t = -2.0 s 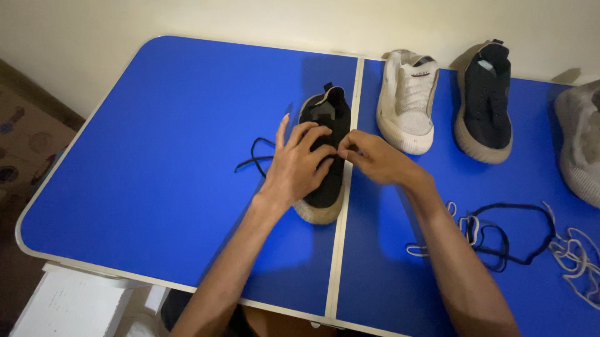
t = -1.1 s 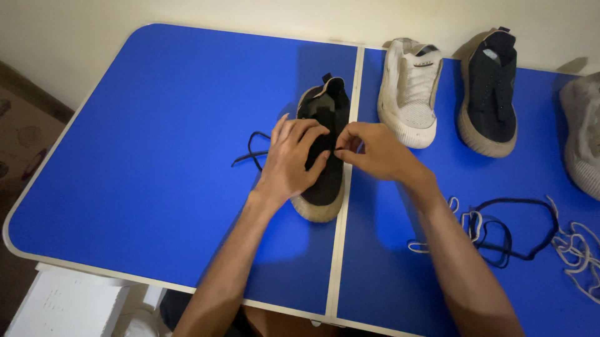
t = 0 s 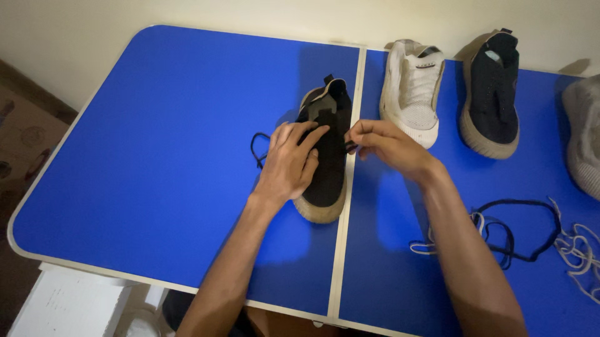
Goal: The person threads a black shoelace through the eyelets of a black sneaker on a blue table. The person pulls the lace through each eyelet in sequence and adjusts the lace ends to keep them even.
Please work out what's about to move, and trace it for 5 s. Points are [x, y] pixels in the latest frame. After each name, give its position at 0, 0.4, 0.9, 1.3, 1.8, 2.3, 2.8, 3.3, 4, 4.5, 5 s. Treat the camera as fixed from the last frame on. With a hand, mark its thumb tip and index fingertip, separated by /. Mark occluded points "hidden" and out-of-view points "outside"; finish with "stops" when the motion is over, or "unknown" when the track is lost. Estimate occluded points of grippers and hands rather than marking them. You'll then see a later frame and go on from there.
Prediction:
black shoelace: [345, 148] [340, 150] [352, 146] [351, 152] [352, 152] [352, 154] [339, 148] [351, 163] [347, 159] stops
left hand: [314, 152]/[326, 126] [308, 151]/[320, 124] [291, 150]/[312, 123] [318, 151]/[322, 133] [324, 158]/[316, 119] [324, 160]/[321, 126] [324, 161]/[330, 141] [317, 160]/[334, 146] [327, 164]/[342, 149] [331, 158]/[332, 154] [335, 158]/[337, 156]
right hand: [353, 136]/[349, 147] [336, 151]/[351, 154] [363, 132]/[366, 143] [341, 140]/[354, 140] [354, 128]/[359, 130] [360, 123]/[363, 113] [342, 146]/[348, 140] [372, 121]/[378, 108] [350, 138]/[357, 139] [357, 144]/[363, 138] [358, 142]/[362, 137]

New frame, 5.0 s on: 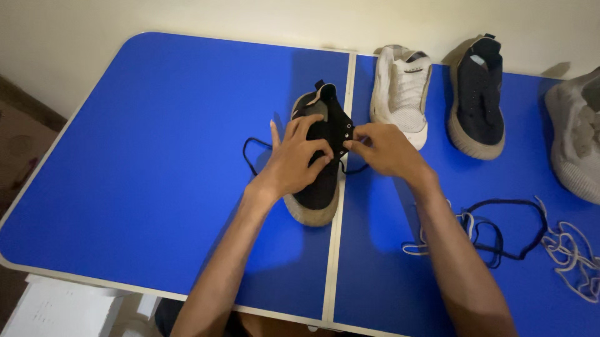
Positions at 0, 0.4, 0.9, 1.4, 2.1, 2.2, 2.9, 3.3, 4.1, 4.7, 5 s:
black shoelace: [337, 161] [333, 160] [336, 159] [336, 156] [321, 150] [322, 150] [314, 140] [328, 148] [300, 140] [330, 150] [323, 150]
left hand: [325, 161]/[328, 159] [324, 158]/[324, 154] [331, 157]/[324, 155] [332, 160]/[322, 154] [315, 143]/[317, 148] [317, 143]/[319, 149] [309, 133]/[307, 131] [327, 149]/[325, 134] [288, 130]/[288, 125] [326, 153]/[329, 141] [321, 149]/[323, 145]

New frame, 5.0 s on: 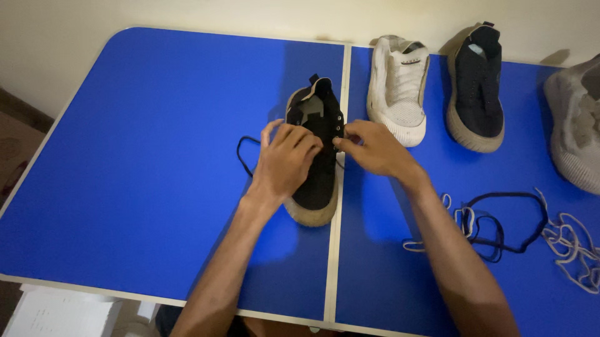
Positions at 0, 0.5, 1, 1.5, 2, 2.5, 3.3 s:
black shoelace: [319, 148] [290, 130] [315, 131] [337, 108] [305, 145] [298, 148] [304, 154]
left hand: [317, 147]/[318, 143] [285, 120]/[284, 114] [313, 140]/[309, 124] [277, 125]/[280, 125] [301, 153]/[284, 153] [286, 149]/[283, 149] [294, 154]/[299, 152]
right hand: [334, 141]/[346, 144] [331, 139]/[342, 133] [322, 130]/[317, 127] [393, 112]/[393, 107] [313, 145]/[307, 135] [310, 156]/[296, 140] [312, 161]/[306, 151]

